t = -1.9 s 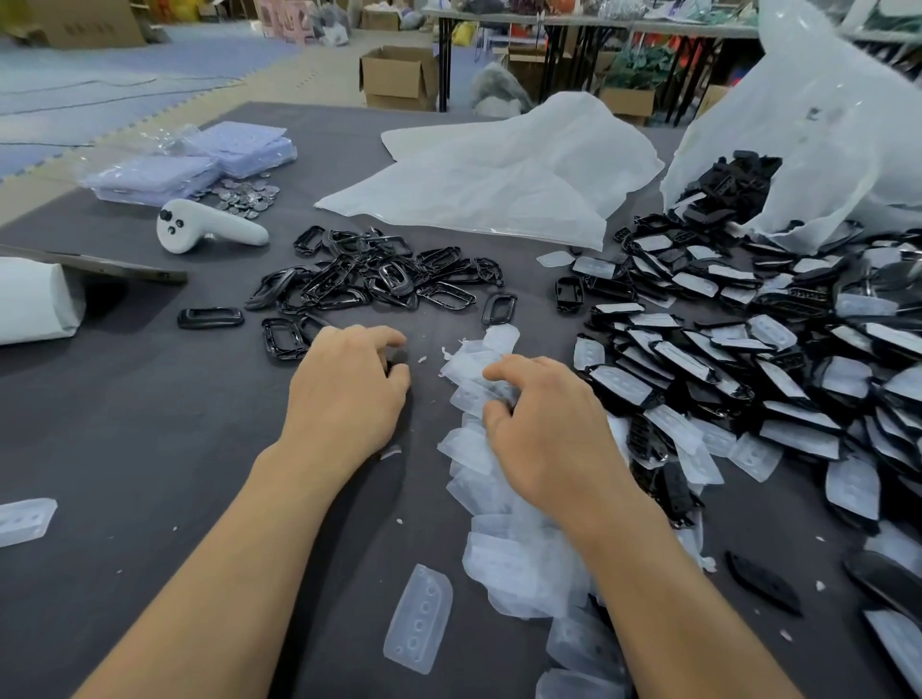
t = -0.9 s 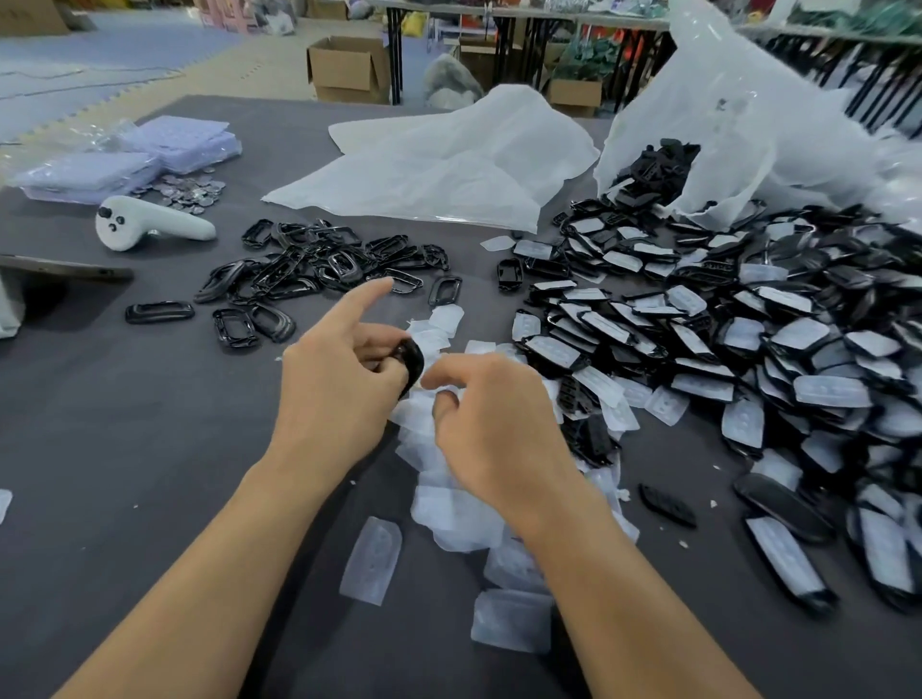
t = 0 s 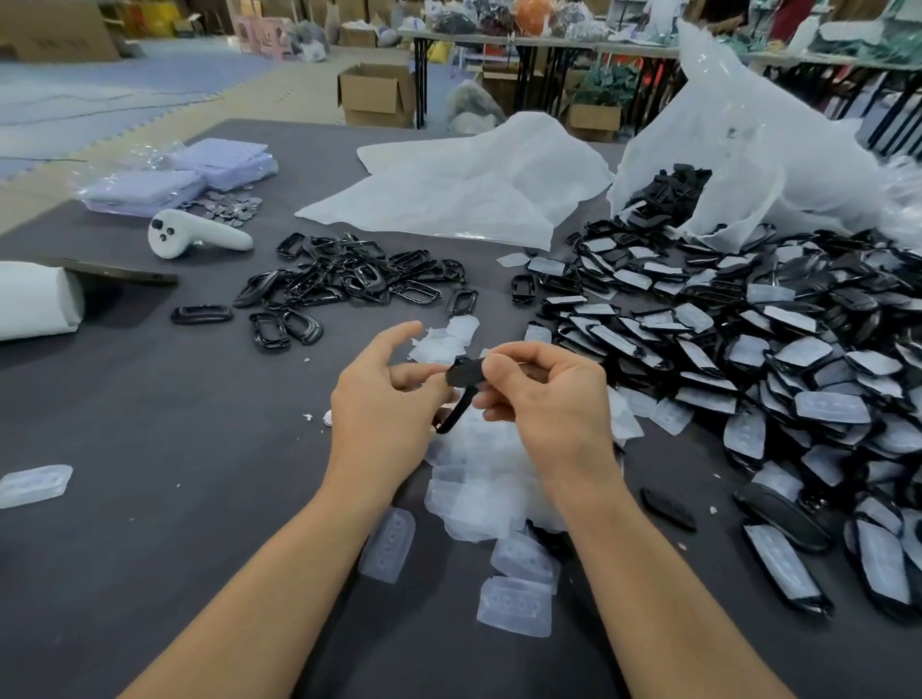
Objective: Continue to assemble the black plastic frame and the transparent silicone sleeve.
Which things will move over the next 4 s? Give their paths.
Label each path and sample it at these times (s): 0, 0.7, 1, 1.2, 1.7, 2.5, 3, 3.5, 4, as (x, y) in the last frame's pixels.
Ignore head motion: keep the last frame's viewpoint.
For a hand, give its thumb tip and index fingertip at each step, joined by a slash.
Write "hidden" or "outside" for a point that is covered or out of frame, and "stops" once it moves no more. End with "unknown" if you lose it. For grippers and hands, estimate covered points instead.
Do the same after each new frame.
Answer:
black plastic key fob frame: (455, 404) (449, 372) (452, 378) (461, 384) (469, 382) (459, 410) (480, 359) (472, 360) (468, 355)
black plastic button insert: (465, 373) (467, 371) (465, 382) (465, 384) (474, 374) (462, 410) (481, 359) (473, 359) (469, 355)
left hand: (442, 379)/(425, 323) (428, 367)/(426, 326) (434, 368)/(440, 333) (457, 388)/(456, 344) (458, 382)/(454, 344) (441, 388)/(482, 390) (435, 347)/(479, 361) (461, 367)/(471, 370) (451, 360)/(456, 359)
right hand: (491, 363)/(487, 360) (486, 363)/(481, 349) (485, 371)/(480, 351) (481, 373)/(477, 350) (483, 373)/(480, 347) (476, 397)/(459, 391) (483, 376)/(479, 343) (477, 373)/(472, 364) (485, 363)/(479, 386)

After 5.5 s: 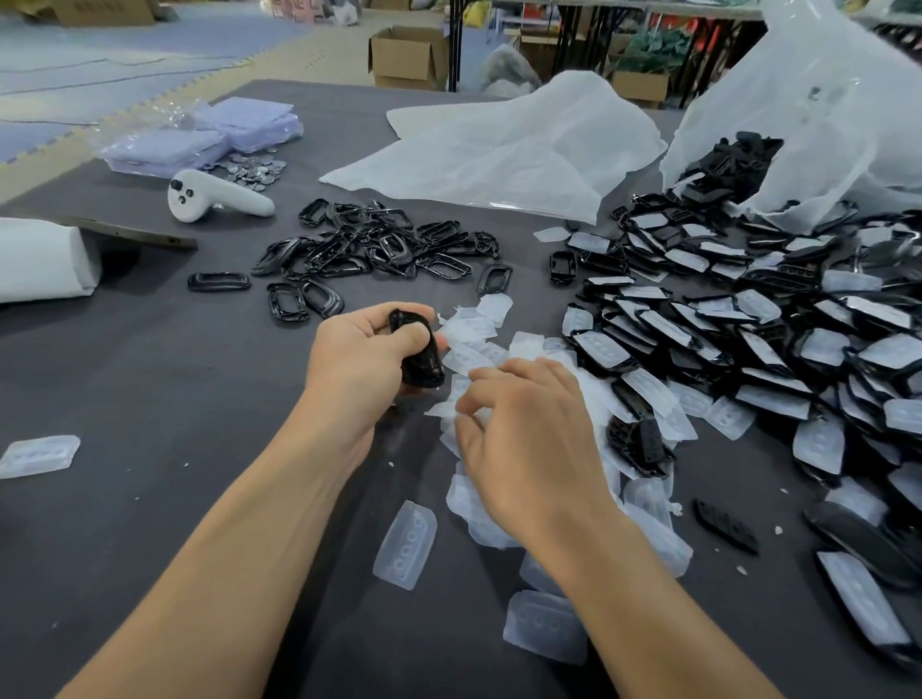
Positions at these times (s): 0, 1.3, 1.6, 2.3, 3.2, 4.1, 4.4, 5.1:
black plastic key fob frame: (416, 349) (446, 355) (458, 370) (491, 381) (523, 373) (513, 376) (496, 366) (497, 372)
black plastic button insert: (418, 352) (445, 360) (460, 374) (492, 386) hidden hidden hidden hidden
translucent silicone sleeve: hidden (537, 356) (521, 352) (522, 368) (522, 372) (508, 367) (493, 360) (495, 369)
left hand: (419, 332)/(432, 320) (461, 339)/(464, 330) (469, 354)/(471, 344) (511, 353)/(504, 330) (508, 367)/(538, 339) (506, 381)/(538, 347) (486, 376)/(518, 335) (478, 360)/(500, 347)
right hand: (462, 416)/(458, 417) (520, 364)/(538, 342) (502, 376)/(526, 364) (511, 345)/(522, 348) (520, 338)/(526, 352) (515, 339)/(538, 366) (510, 358)/(519, 367) (507, 368)/(512, 363)

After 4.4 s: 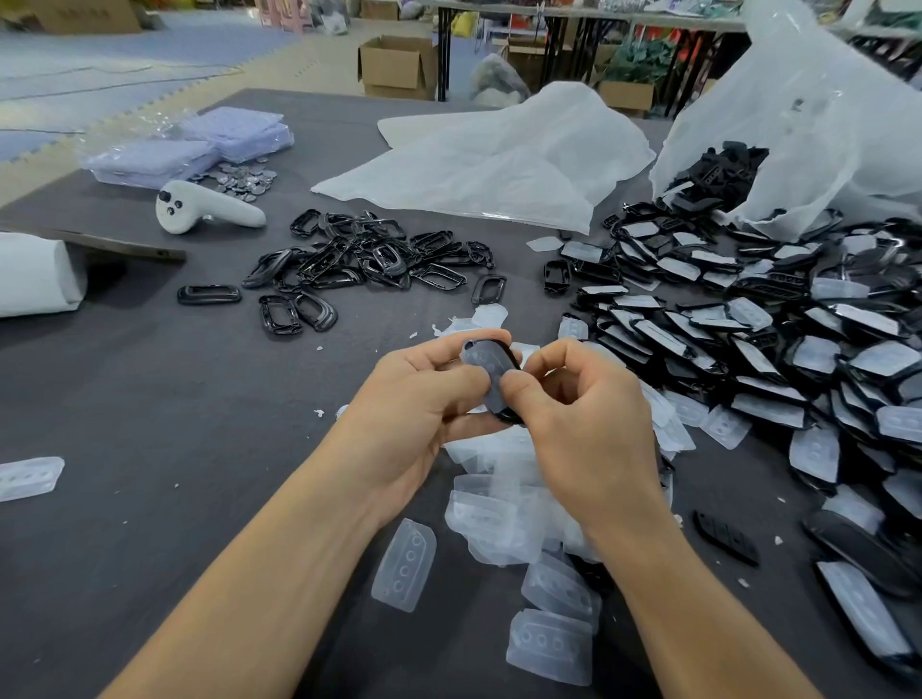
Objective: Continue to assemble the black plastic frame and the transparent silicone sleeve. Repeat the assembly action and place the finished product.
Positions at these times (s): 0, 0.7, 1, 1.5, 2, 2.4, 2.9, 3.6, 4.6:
black plastic key fob frame: (494, 379) (495, 386) (498, 384) (501, 392) (508, 377) (502, 382) (490, 399) (513, 394) hidden
translucent silicone sleeve: (491, 373) (494, 383) (497, 381) (498, 389) (505, 375) (502, 382) (487, 398) (514, 393) hidden
left hand: (484, 389)/(516, 347) (476, 373)/(497, 360) (477, 382)/(508, 367) (477, 372)/(499, 357) (474, 363)/(493, 354) (487, 382)/(495, 357) (506, 409)/(505, 380) (494, 392)/(522, 370) (411, 337)/(429, 326)
right hand: (508, 371)/(518, 381) (506, 382)/(510, 376) (510, 377)/(517, 371) (504, 378)/(508, 383) (499, 384)/(501, 358) (523, 401)/(500, 360) (512, 402)/(482, 384) (540, 373)/(509, 375) (587, 372)/(595, 314)

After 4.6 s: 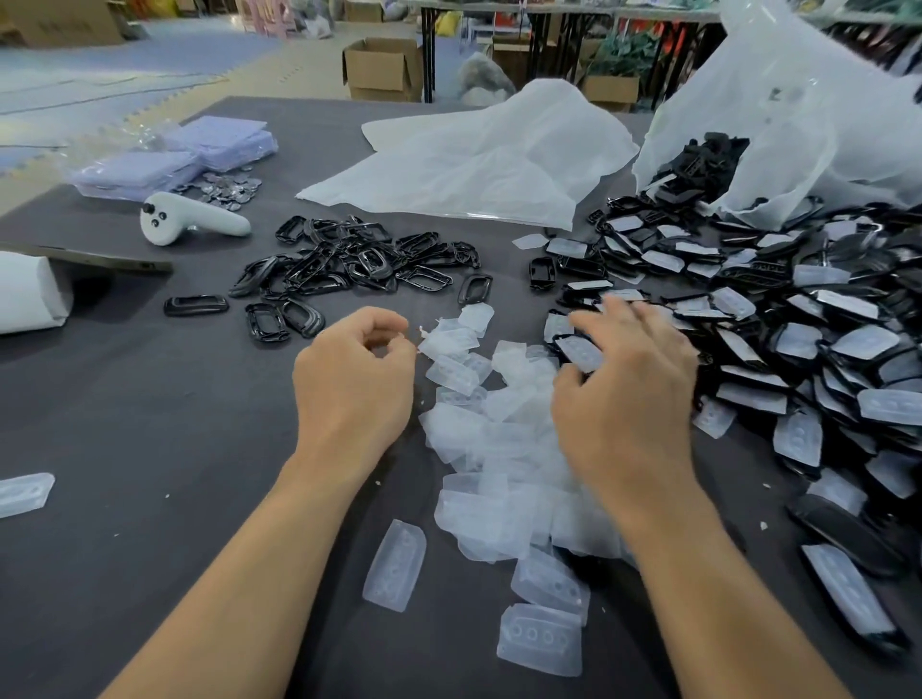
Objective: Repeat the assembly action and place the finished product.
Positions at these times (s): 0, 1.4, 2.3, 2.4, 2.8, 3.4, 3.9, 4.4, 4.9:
black plastic key fob frame: (267, 323) (367, 349) (451, 404) (451, 397) (475, 400) (481, 384) (485, 387) (463, 410) (473, 436)
black plastic button insert: hidden hidden (597, 420) (589, 414) (501, 403) (512, 375) (524, 361) (484, 415) (475, 434)
left hand: (396, 339)/(413, 328) (386, 334)/(408, 294) (443, 402)/(466, 366) (444, 399)/(471, 366) (470, 436)/(494, 377) (474, 408)/(494, 357) (468, 371)/(478, 355) (465, 379)/(477, 365) (477, 400)/(498, 383)
right hand: (571, 367)/(577, 309) (569, 391)/(534, 374) (612, 414)/(597, 400) (605, 403)/(592, 390) (533, 401)/(512, 397) (529, 383)/(521, 357) (542, 347)/(536, 352) (503, 409)/(498, 401) (484, 426)/(483, 431)

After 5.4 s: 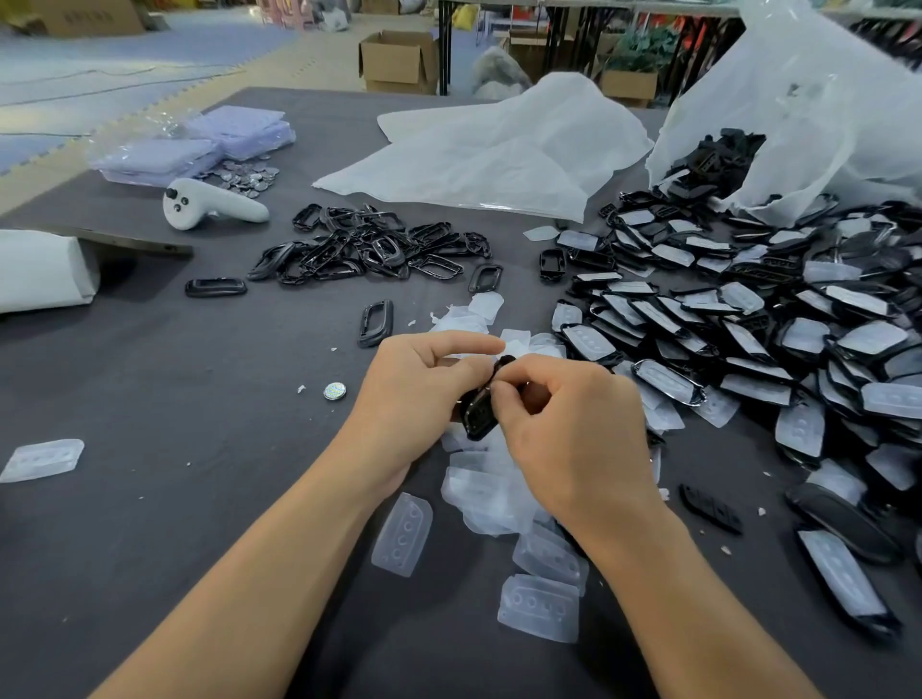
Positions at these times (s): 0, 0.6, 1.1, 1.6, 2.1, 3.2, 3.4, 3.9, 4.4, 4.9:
black plastic key fob frame: (484, 399) (492, 392) (492, 397) (501, 368) (443, 320) (400, 328) (421, 337) (445, 355) (446, 350) (469, 387)
black plastic button insert: (486, 402) (492, 395) (494, 400) (503, 367) (443, 320) (402, 329) (423, 338) hidden hidden hidden
translucent silicone sleeve: hidden hidden hidden hidden hidden hidden (480, 346) (457, 338) (474, 357) (470, 394)
left hand: (487, 367)/(508, 351) (483, 386)/(500, 340) (487, 400)/(506, 346) (483, 369)/(501, 353) (419, 318)/(437, 307) (382, 314)/(402, 300) (403, 320)/(426, 309) (444, 332)/(463, 321) (442, 339)/(453, 330) (460, 342)/(491, 343)
right hand: (496, 381)/(491, 391) (499, 362)/(521, 358) (495, 357)/(512, 383) (506, 364)/(510, 368) (506, 347)/(485, 355) (504, 332)/(489, 346) (501, 339)/(488, 342) (470, 360)/(464, 344) (478, 365)/(467, 332) (472, 369)/(462, 354)

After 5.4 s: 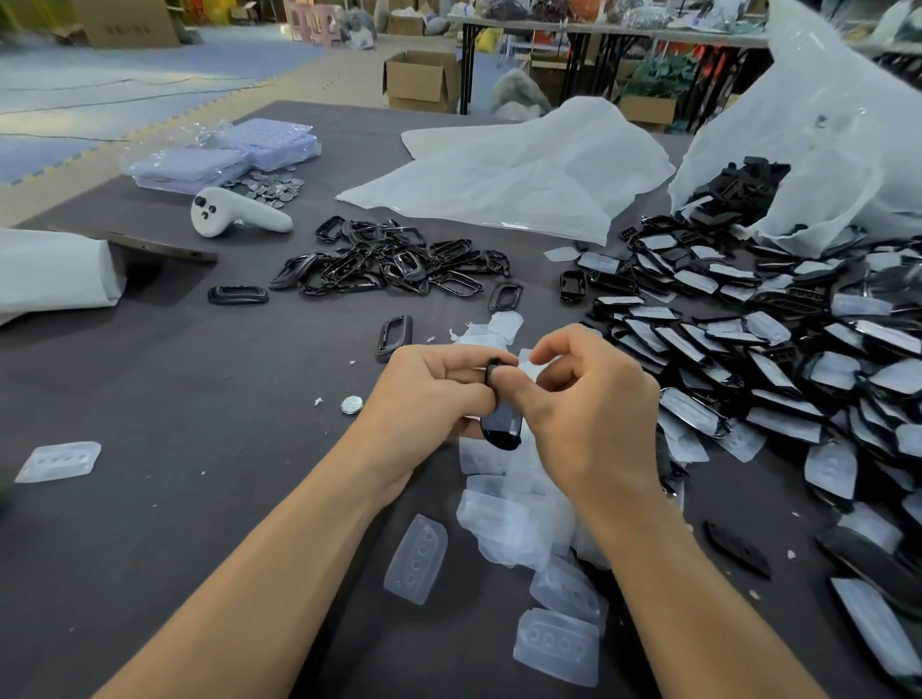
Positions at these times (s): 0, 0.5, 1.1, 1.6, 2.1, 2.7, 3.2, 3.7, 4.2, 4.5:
black plastic key fob frame: (501, 405) (495, 381) (493, 388) (495, 395) (501, 370) (495, 376) (496, 380) (502, 373) (501, 374) (491, 370)
translucent silicone sleeve: (501, 411) (492, 376) (491, 387) (494, 392) (499, 365) (494, 373) (496, 380) (502, 373) (498, 373) (489, 370)
left hand: (481, 409)/(521, 373) (477, 390)/(496, 345) (475, 364)/(488, 356) (468, 373)/(493, 372) (477, 370)/(490, 349) (487, 368)/(502, 353) (490, 359)/(502, 341) (471, 361)/(493, 355) (477, 389)/(496, 360) (472, 387)/(488, 350)
right hand: (491, 366)/(531, 366) (504, 361)/(511, 382) (496, 371)/(506, 386) (501, 377)/(505, 387) (496, 383)/(499, 367) (494, 392)/(485, 375) (510, 368)/(504, 375) (531, 357)/(511, 350) (514, 386)/(513, 351) (498, 403)/(492, 346)

